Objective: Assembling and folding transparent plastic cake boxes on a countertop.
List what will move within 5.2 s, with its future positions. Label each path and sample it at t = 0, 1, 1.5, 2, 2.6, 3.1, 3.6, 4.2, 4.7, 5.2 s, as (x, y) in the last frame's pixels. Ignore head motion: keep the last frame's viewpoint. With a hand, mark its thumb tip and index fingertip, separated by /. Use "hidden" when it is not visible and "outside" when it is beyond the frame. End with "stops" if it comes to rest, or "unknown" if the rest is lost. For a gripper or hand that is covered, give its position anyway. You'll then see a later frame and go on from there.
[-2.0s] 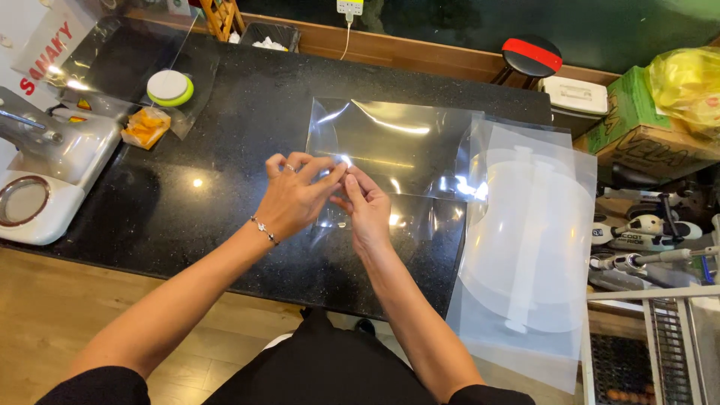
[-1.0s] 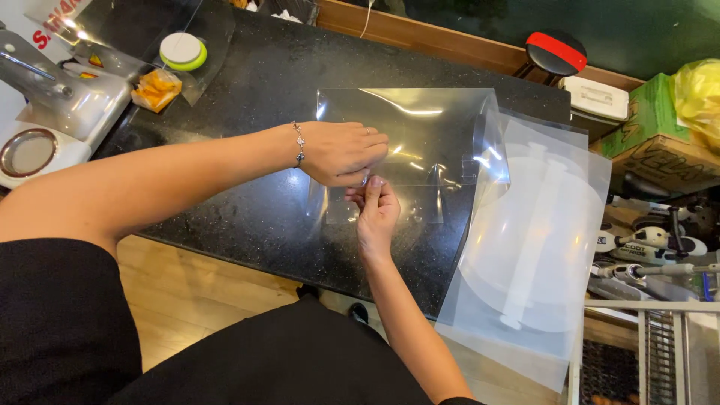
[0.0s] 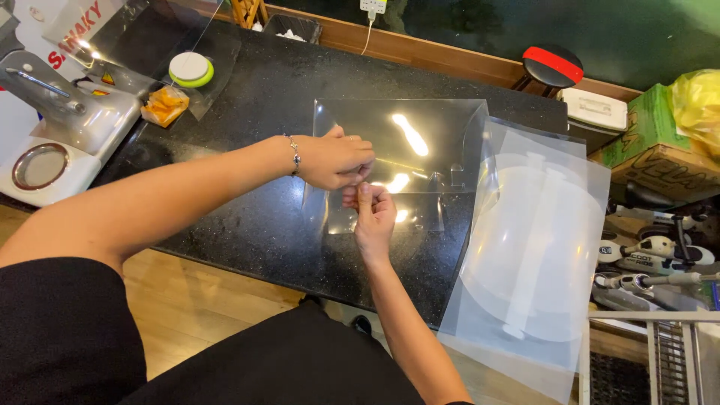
clear plastic cake box: (399, 161) (377, 159) (382, 129) (341, 162) (339, 159) (343, 173) (339, 182) (337, 154) (348, 162) (312, 92)
left hand: (357, 183)/(358, 177) (315, 158)/(295, 177) (291, 148)/(292, 158) (271, 226)/(266, 190) (255, 220)/(246, 177) (282, 151)/(277, 171) (287, 120)/(276, 143) (269, 173)/(249, 201) (269, 196)/(264, 201) (215, 155)/(212, 146)
right hand: (365, 187)/(356, 189) (444, 145)/(436, 154) (465, 144)/(466, 141) (385, 248)/(409, 225) (405, 241)/(411, 218) (409, 166)/(415, 184) (401, 129)/(414, 151) (412, 171)/(422, 204) (416, 204)/(419, 216) (374, 149)/(384, 141)

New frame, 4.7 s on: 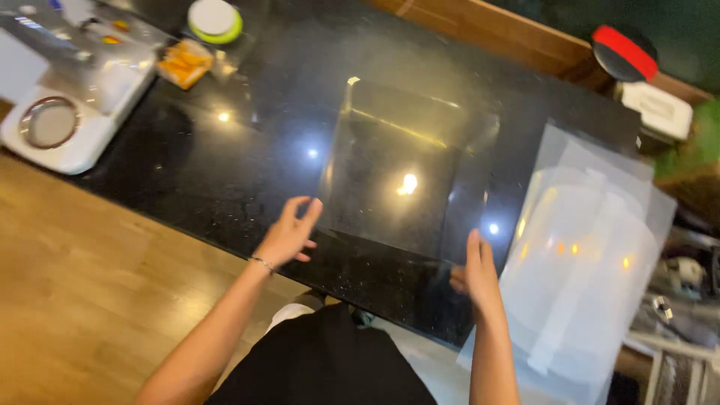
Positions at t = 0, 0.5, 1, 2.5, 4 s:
clear plastic cake box: (405, 174) (385, 97) outside outside outside
clear plastic cake box: (186, 23) (186, 23) (186, 23) (186, 23) outside
left hand: (317, 205)/(307, 202) (271, 162)/(264, 143) outside (54, 10)/(78, 15) outside
right hand: (475, 236)/(469, 241) (446, 176)/(453, 161) outside outside/(273, 11) outside/(235, 13)

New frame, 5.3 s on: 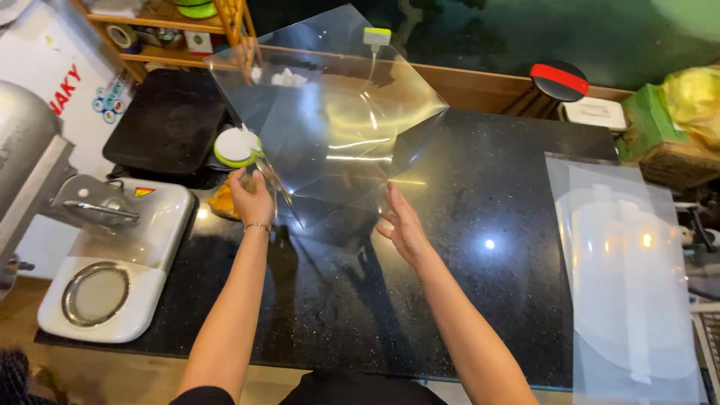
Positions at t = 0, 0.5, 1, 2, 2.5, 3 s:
clear plastic cake box: (326, 101) (323, 89) (348, 118) outside hidden hidden
left hand: (258, 172)/(244, 168) (249, 184)/(241, 187) (283, 180)/(271, 173) outside unknown
right hand: (397, 192)/(390, 183) (446, 97)/(442, 89) (449, 124)/(442, 131) outside unknown

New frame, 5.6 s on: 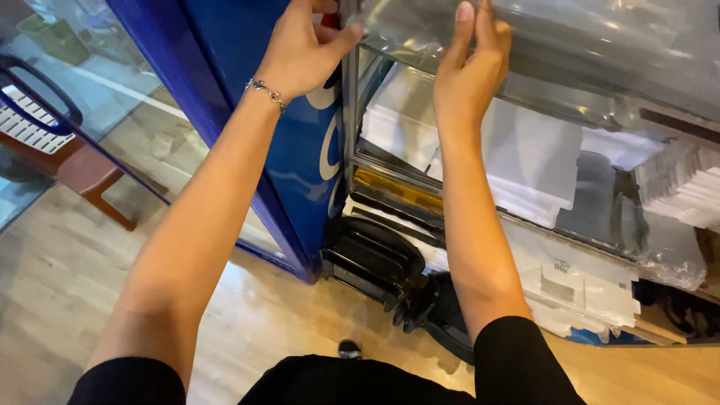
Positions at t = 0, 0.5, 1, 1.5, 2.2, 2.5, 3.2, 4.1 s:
clear plastic cake box: (461, 34) (450, 27) (424, 38) hidden hidden hidden hidden hidden
left hand: (358, 30)/(334, 2) (371, 45)/(359, 1) (335, 94)/(328, 43) outside outside outside outside unknown

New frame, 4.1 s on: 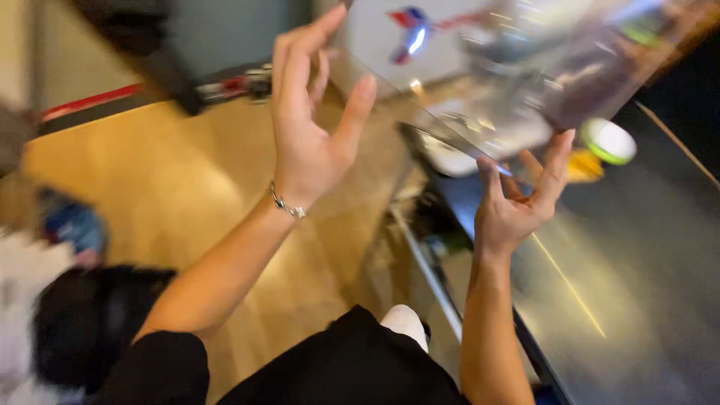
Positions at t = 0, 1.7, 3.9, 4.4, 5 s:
clear plastic cake box: (495, 73) outside hidden hidden hidden
right hand: (479, 161)/(571, 143) (148, 235)/(117, 226) unknown

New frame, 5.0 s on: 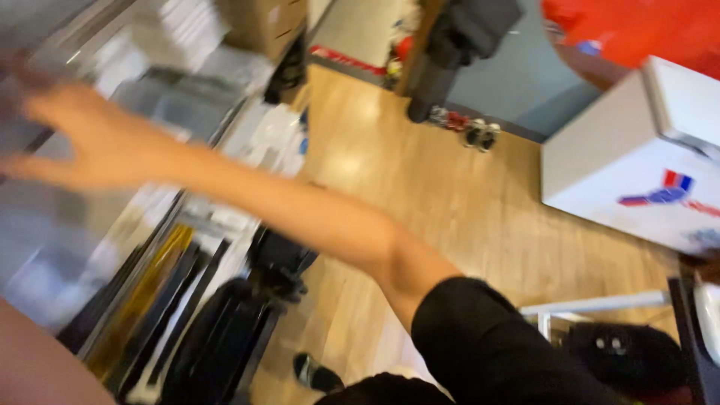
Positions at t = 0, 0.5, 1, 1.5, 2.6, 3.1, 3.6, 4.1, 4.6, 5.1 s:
left hand: (56, 187)/(37, 184) (471, 228)/(471, 208) outside/(643, 402) outside outside outside outside outside outside outside
right hand: (21, 176)/(35, 135) (481, 230)/(478, 222) outside outside outside outside outside outside outside outside

